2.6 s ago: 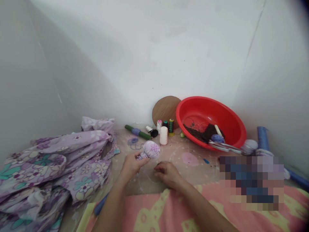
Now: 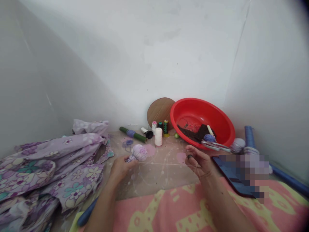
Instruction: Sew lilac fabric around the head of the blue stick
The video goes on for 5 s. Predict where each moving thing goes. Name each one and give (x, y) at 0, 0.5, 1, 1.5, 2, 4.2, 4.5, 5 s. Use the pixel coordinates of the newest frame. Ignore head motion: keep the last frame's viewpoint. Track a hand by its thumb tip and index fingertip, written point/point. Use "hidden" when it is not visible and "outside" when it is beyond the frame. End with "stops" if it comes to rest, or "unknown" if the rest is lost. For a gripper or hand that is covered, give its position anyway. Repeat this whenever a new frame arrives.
blue stick with lilac fabric head: (131, 157) (130, 158) (136, 159) (144, 161) (149, 164) (151, 169) stops
sewing needle with white thread: (186, 159) (194, 154) (199, 142) (159, 160) (154, 162) (157, 163) (157, 165) (158, 161)
right hand: (193, 149)/(187, 148) (211, 145)/(198, 142) (200, 142)/(200, 142) (162, 161)/(159, 160) (156, 163)/(154, 161) (160, 164)/(156, 163) (160, 168)/(159, 171) (161, 161)/(159, 164)

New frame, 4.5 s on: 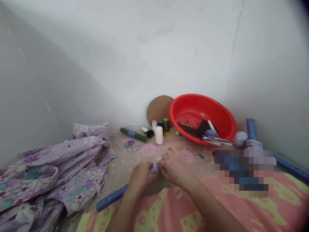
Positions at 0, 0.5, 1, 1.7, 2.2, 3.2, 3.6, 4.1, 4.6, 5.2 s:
sewing needle with white thread: (158, 164) (160, 160) (195, 140) (156, 163) (158, 159) (160, 162) (161, 159) (181, 144) (170, 150) (158, 161)
right hand: (162, 167)/(161, 170) (162, 159)/(161, 163) (198, 138)/(196, 137) (158, 167)/(158, 169) (159, 158)/(159, 162) (163, 161)/(160, 158) (162, 159)/(162, 163) (184, 144)/(183, 146) (173, 150)/(171, 153) (159, 161)/(160, 165)

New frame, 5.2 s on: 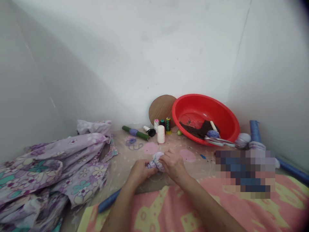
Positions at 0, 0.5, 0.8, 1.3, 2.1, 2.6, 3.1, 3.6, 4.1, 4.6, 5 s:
sewing needle with white thread: (160, 159) (166, 152) (168, 150) (171, 149) (171, 150) (154, 165) (154, 169) (156, 167) stops
left hand: (156, 170)/(153, 171) (157, 173)/(153, 170) (156, 172)/(153, 170) (156, 172)/(153, 170) (152, 165)/(150, 159) unknown
right hand: (161, 159)/(161, 163) (168, 152)/(167, 155) (170, 151)/(169, 154) (174, 149)/(172, 153) (174, 152)/(170, 150) (158, 167)/(153, 165) (157, 170)/(155, 175) (158, 168)/(157, 174) (158, 169)/(152, 167) (158, 171)/(151, 165) (157, 170)/(151, 164)

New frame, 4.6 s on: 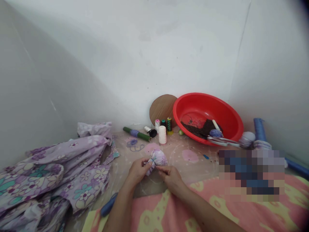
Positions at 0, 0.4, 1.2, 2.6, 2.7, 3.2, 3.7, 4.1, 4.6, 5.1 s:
right hand: (160, 173)/(153, 167) (160, 172)/(153, 166) (160, 170)/(156, 173) (158, 171)/(154, 173) (158, 172)/(154, 172) (157, 172)/(152, 170) (157, 170)/(154, 172) (158, 169)/(155, 171) (159, 171)/(153, 170) (159, 170)/(156, 173)

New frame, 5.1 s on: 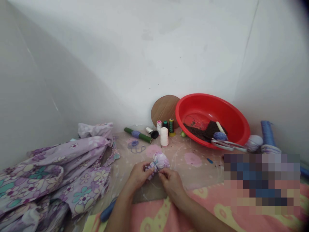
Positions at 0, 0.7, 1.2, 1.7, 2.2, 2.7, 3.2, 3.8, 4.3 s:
sewing needle with white thread: (158, 171) (158, 170) (158, 170) (159, 172) (158, 170) (158, 170) (158, 169) (160, 164) (165, 166)
right hand: (161, 174)/(157, 177) (161, 175)/(154, 172) (160, 174)/(155, 173) (161, 174)/(158, 177) (160, 172)/(159, 178) (162, 173)/(161, 171) (160, 171)/(159, 163) (161, 161)/(162, 154) (167, 166)/(166, 175)

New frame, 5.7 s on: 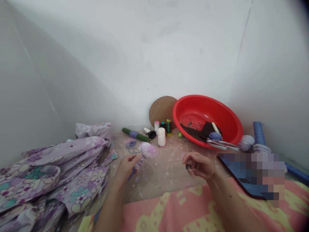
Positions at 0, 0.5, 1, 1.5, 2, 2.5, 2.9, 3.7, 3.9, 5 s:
blue stick with lilac fabric head: (139, 160) (138, 157) (148, 164) (152, 167) (156, 170) (154, 170) stops
sewing needle with white thread: (183, 161) (181, 155) (167, 156) (157, 163) (162, 152) (191, 140) (170, 150) (158, 162) (176, 147) (156, 164)
left hand: (141, 155)/(143, 158) (144, 158)/(141, 163) (153, 168)/(149, 162) (155, 170)/(154, 163) (160, 176)/(157, 170) (158, 175)/(154, 172) stops
right hand: (191, 154)/(184, 164) (182, 154)/(182, 159) (170, 159)/(166, 154) (159, 164)/(156, 162) (164, 153)/(163, 157) (199, 136)/(197, 138) (174, 151)/(172, 150) (160, 161)/(160, 165) (177, 148)/(177, 150) (157, 165)/(158, 169)

